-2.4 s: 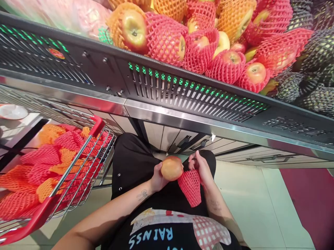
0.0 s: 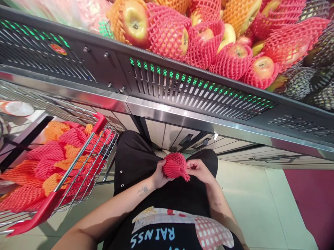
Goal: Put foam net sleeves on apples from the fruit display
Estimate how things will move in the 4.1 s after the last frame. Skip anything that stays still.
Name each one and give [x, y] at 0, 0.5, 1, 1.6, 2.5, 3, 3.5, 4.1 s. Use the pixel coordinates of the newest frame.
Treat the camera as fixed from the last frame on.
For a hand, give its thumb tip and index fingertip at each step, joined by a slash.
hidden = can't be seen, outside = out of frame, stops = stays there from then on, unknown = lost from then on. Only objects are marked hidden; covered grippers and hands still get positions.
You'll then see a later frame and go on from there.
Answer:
red-yellow apple: [174, 166] [175, 159] [177, 159] [176, 159] [179, 161] [182, 159] [189, 160] [185, 163]
red foam net sleeve: [176, 167] [176, 159] [179, 160] [177, 160] [180, 162] [184, 161] [191, 161] [182, 164]
left hand: [166, 157]/[177, 162] [168, 152]/[177, 159] [168, 153]/[177, 162] [169, 154]/[177, 161] [174, 156]/[180, 151] [177, 161]/[174, 152] [179, 164]/[179, 163] [170, 155]/[171, 157]
right hand: [183, 174]/[184, 172] [188, 173]/[181, 170] [191, 158]/[190, 161] [184, 167]/[180, 166] [182, 171]/[180, 158] [181, 166]/[187, 154] [187, 165]/[194, 158] [184, 170]/[191, 158]

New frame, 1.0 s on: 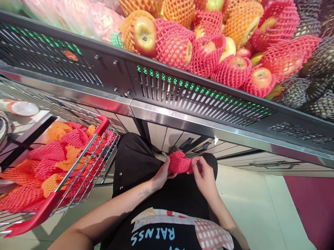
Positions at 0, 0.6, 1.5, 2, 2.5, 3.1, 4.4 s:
red-yellow apple: [177, 162] [177, 163] [179, 165] [182, 163] [189, 164] [186, 167] [178, 167]
red foam net sleeve: [180, 163] [177, 163] [180, 166] [185, 165] [192, 165] [183, 168] [179, 167]
left hand: [169, 156]/[177, 165] [170, 157]/[177, 165] [174, 160]/[181, 155] [177, 165]/[174, 156] [180, 167]/[180, 166] [172, 158]/[172, 161] [178, 171]/[173, 154]
right hand: [192, 162]/[191, 165] [185, 171]/[180, 169] [183, 174]/[181, 162] [181, 170]/[188, 158] [188, 169]/[194, 162] [185, 174]/[192, 162] [193, 163]/[193, 166]

